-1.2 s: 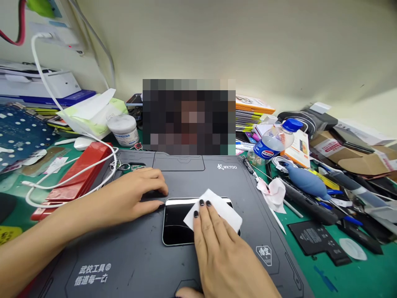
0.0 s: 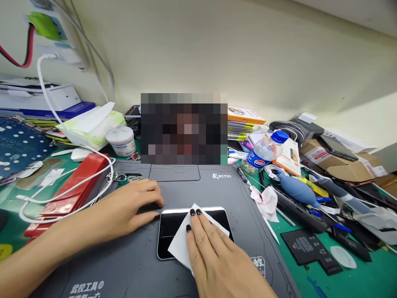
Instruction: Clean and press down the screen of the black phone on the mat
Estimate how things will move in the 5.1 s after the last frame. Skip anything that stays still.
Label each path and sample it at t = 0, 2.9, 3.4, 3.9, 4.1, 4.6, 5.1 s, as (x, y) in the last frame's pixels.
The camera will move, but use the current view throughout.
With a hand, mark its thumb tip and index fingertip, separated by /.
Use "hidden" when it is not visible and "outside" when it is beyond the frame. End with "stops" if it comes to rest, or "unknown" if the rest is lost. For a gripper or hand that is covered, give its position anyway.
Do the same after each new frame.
white cleaning wipe: (195, 236) hidden (213, 226) (216, 230) (215, 242) (181, 239) (177, 224)

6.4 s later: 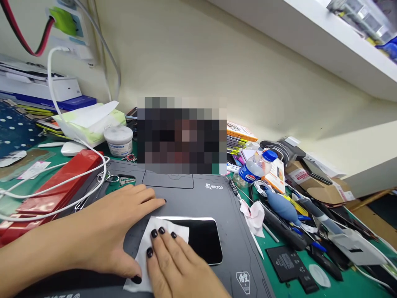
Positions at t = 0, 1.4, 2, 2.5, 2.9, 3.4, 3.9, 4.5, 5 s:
white cleaning wipe: (158, 250) (168, 253) (180, 245) (182, 253) (186, 229) (163, 240) (165, 247) (173, 245) (201, 238)
left hand: (133, 271)/(161, 209) (129, 254)/(158, 211) (134, 256)/(161, 204) (134, 256)/(160, 205) (133, 255)/(158, 206) (135, 263)/(159, 204) (133, 271)/(160, 199) (133, 269)/(161, 198) (136, 262)/(160, 198)
right hand: (158, 265)/(145, 246) (162, 279)/(150, 252) (166, 293)/(161, 248) (170, 290)/(161, 252) (163, 296)/(165, 243) (149, 297)/(145, 251) (155, 293)/(151, 254) outside/(162, 247) outside/(190, 240)

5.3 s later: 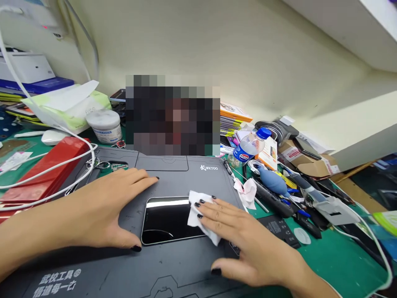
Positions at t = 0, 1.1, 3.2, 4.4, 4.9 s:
white cleaning wipe: (204, 215) (225, 182) (227, 178) (227, 178) (229, 183)
left hand: (137, 232)/(156, 183) (136, 237)/(156, 184) outside unknown
right hand: (207, 279)/(194, 225) (225, 195)/(214, 199) (213, 202)/(214, 208) (218, 199)/(220, 212) (226, 187)/(230, 189)

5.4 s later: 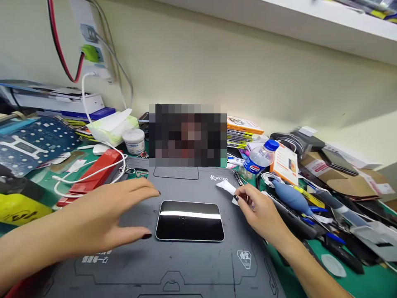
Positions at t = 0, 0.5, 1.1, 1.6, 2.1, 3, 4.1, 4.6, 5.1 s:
white cleaning wipe: (228, 190) (214, 223) (195, 241) (183, 224) (200, 230) (206, 222) (224, 215) (198, 220) (198, 220)
right hand: (238, 197)/(236, 202) (222, 202)/(215, 204) (202, 215)/(199, 229) (186, 238)/(183, 224) (185, 249)/(185, 245) (189, 237)/(188, 230) (232, 207)/(214, 205) (232, 182)/(241, 207) (235, 184)/(246, 208)

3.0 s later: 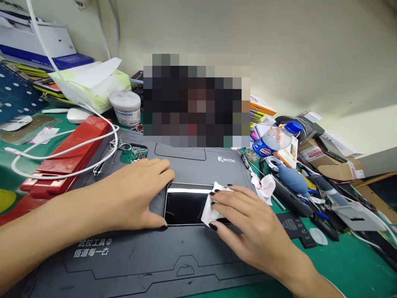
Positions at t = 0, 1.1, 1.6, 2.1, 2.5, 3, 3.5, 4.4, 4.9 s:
white cleaning wipe: (215, 205) (236, 200) (206, 203) (206, 203) (206, 203) (206, 198) (173, 195) (197, 205) (184, 211)
left hand: (155, 220)/(163, 193) (152, 221)/(168, 194) (159, 222)/(169, 194) (146, 226)/(166, 195) (157, 227)/(172, 197) (159, 219)/(169, 191) (155, 223)/(170, 186) (159, 233)/(166, 196) (164, 234)/(178, 185)
right hand: (206, 225)/(202, 217) (257, 196)/(242, 195) (254, 168)/(264, 195) (251, 169)/(260, 193) (254, 165)/(265, 189) (208, 228)/(204, 211) (162, 247)/(163, 216) (200, 208)/(195, 218) (185, 219)/(187, 227)

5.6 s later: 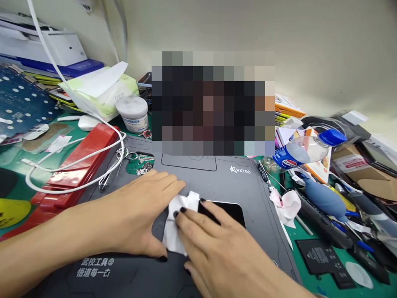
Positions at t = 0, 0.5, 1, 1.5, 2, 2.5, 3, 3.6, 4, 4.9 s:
white cleaning wipe: (181, 222) (180, 221) (208, 224) (188, 221) (211, 223) (214, 221) (185, 222) (195, 213) (217, 207) (239, 199)
left hand: (160, 247)/(177, 201) (163, 247)/(183, 196) (163, 250)/(182, 193) (161, 246)/(184, 193) (163, 247)/(186, 190) (162, 248)/(185, 189) (166, 240)/(184, 193) (167, 246)/(186, 195) (172, 243)/(180, 201) (169, 236)/(174, 205)
right hand: (180, 248)/(178, 235) (185, 249)/(176, 229) (167, 276)/(193, 224) (162, 290)/(184, 230) (162, 282)/(193, 224) outside/(188, 224) (172, 272)/(167, 238) (165, 262)/(179, 224) (213, 224)/(207, 222) (242, 193)/(234, 199)

